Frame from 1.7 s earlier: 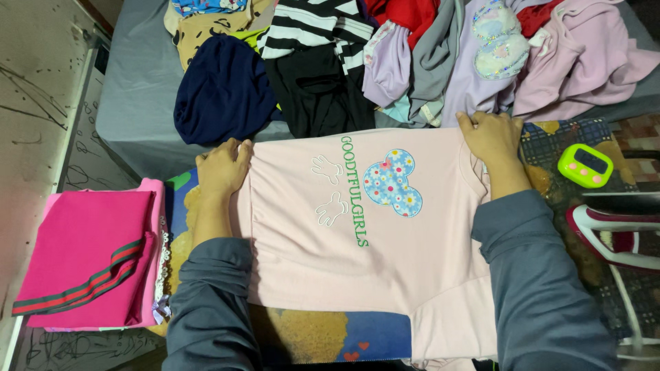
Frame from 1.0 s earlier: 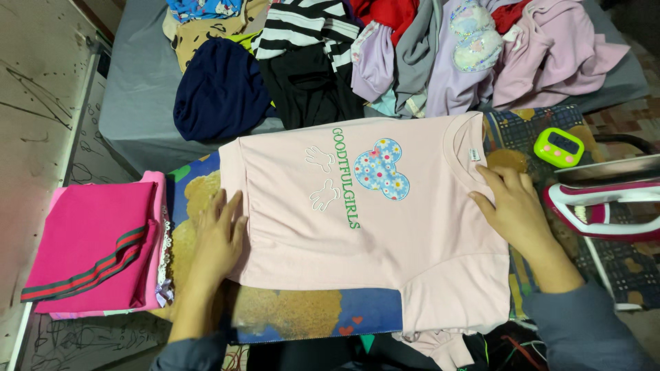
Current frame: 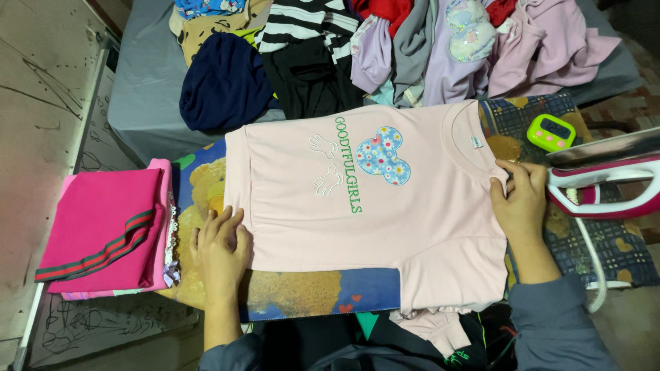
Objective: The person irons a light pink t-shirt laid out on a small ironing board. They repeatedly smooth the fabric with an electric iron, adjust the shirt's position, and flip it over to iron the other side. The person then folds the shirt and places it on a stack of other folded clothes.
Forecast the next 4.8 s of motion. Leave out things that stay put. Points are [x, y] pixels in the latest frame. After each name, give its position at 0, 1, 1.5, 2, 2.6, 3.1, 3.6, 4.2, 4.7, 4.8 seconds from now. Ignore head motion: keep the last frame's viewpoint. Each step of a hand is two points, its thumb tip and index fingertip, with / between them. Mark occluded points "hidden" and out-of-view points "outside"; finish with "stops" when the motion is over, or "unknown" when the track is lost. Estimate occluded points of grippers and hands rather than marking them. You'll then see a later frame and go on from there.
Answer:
white and magenta electric iron: [608, 179] [608, 179] [608, 179] [608, 179] [608, 179] [608, 179] [548, 154] [285, 157] [274, 200] [272, 213]
left hand: [241, 227]/[240, 212] [224, 177]/[213, 179] [224, 190]/[217, 183] [231, 233]/[224, 224] [229, 244]/[226, 237] [223, 248]/[216, 240] [229, 246]/[223, 237] [220, 246]/[217, 236] [217, 249]/[216, 243] [218, 250]/[217, 243]
right hand: [493, 181]/[499, 162] [493, 181]/[494, 166] [485, 186]/[486, 169] [483, 198]/[496, 171] [481, 243]/[500, 214] [599, 221]/[644, 219] [556, 169]/[572, 161] [262, 144]/[267, 124] [251, 190]/[250, 176] [250, 206]/[251, 190]

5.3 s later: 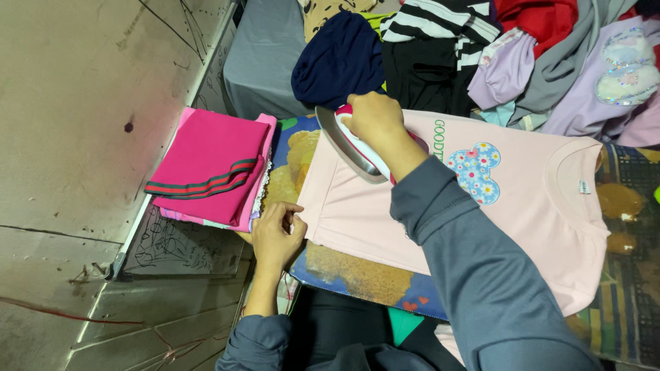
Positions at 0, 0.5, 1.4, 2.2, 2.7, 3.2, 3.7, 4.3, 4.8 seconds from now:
white and magenta electric iron: [364, 142] [358, 236] [414, 220] [516, 146] [519, 236] [581, 159] [550, 253] [585, 259] [475, 197]
left hand: [297, 218]/[298, 213] [300, 220]/[288, 186] [308, 211]/[301, 176] [368, 152]/[355, 126] [368, 151]/[355, 125] [367, 151]/[354, 126] [364, 154]/[342, 125] [333, 145]/[318, 138] [326, 142]/[314, 145]
right hand: [343, 122]/[351, 108] [330, 236]/[333, 212] [393, 217]/[386, 192] [496, 124]/[507, 110] [483, 214]/[494, 194] [557, 128]/[581, 125] [519, 235]/[525, 212] [551, 248]/[548, 225] [440, 185]/[444, 166]

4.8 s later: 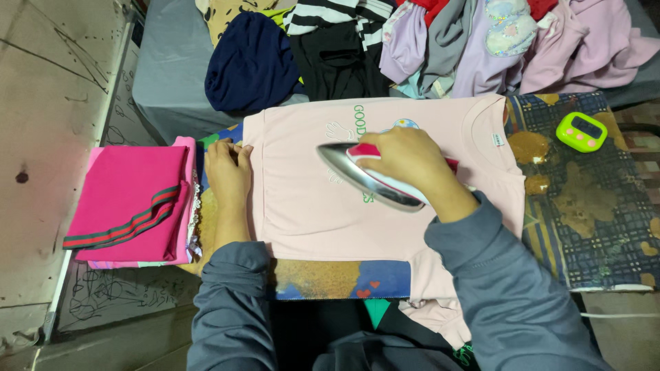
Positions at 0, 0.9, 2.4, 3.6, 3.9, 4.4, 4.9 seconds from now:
white and magenta electric iron: [382, 173] [343, 153] [417, 210] [443, 184] [490, 217] [492, 196] [431, 124]
left hand: [249, 149]/[237, 154] [250, 152]/[237, 159] [252, 147]/[235, 147] [285, 137]/[265, 116] [284, 138]/[265, 117] stops
right hand: [359, 167]/[361, 148] [314, 143]/[324, 127] [402, 207]/[399, 186] [432, 176]/[431, 155] [479, 208]/[484, 186] [481, 183]/[487, 163] [412, 108]/[423, 92]

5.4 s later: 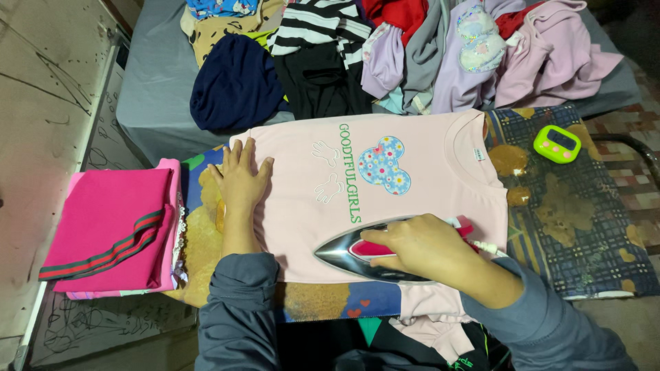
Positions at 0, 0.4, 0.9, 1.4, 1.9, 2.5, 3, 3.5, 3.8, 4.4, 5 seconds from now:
white and magenta electric iron: [388, 249] [375, 154] [366, 161] [348, 222] [366, 127] [477, 218] [444, 206] [394, 131] [381, 172] [343, 200] [331, 184]
right hand: [373, 262]/[366, 234] [356, 143]/[365, 126] [345, 149]/[353, 132] [329, 225]/[335, 202] [348, 109]/[361, 97] [464, 202]/[478, 190] [432, 197]/[438, 177] [377, 113]/[390, 101] [363, 162]/[367, 145] [322, 198]/[328, 177] [310, 182]/[313, 162]

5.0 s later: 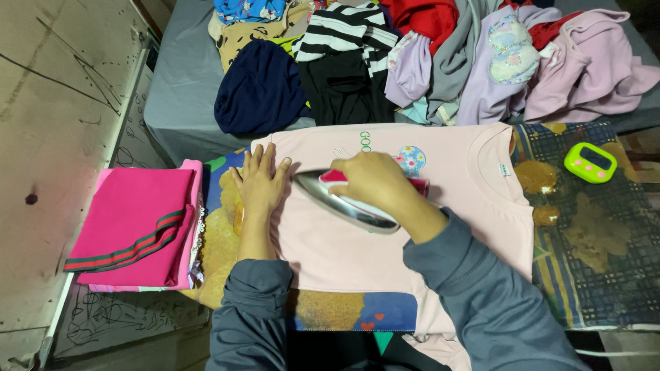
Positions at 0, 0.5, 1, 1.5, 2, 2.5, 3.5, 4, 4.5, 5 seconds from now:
white and magenta electric iron: [355, 197] [391, 206] [435, 156] [392, 227] [353, 179] [367, 266] [361, 180] [407, 164] [452, 168] [339, 209]
right hand: [334, 194]/[337, 174] [374, 195]/[378, 176] [418, 142]/[430, 127] [376, 226]/[375, 203] [327, 168]/[336, 152] [349, 273]/[352, 247] [338, 168]/[351, 153] [393, 144]/[409, 132] [434, 146]/[452, 134] [314, 207]/[319, 189]

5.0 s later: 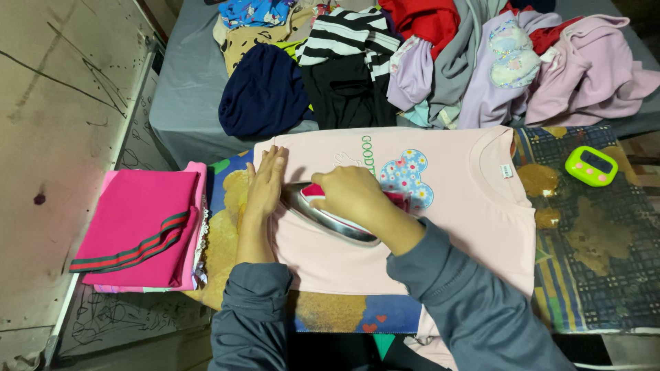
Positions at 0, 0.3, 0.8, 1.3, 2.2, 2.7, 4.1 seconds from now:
white and magenta electric iron: [340, 208] [356, 262] [425, 145] [438, 227] [385, 277] [471, 252] [495, 216]
left hand: [278, 158]/[284, 149] [295, 167]/[286, 151] [304, 173]/[287, 151] [301, 174]/[285, 150] [303, 174]/[288, 152] [302, 175]/[288, 153] [294, 177]/[275, 152]
right hand: [315, 206]/[321, 189] [337, 274]/[339, 248] [411, 129]/[431, 119] [423, 220]/[432, 198] [370, 292]/[372, 264] [457, 245]/[470, 228] [484, 196]/[492, 181]

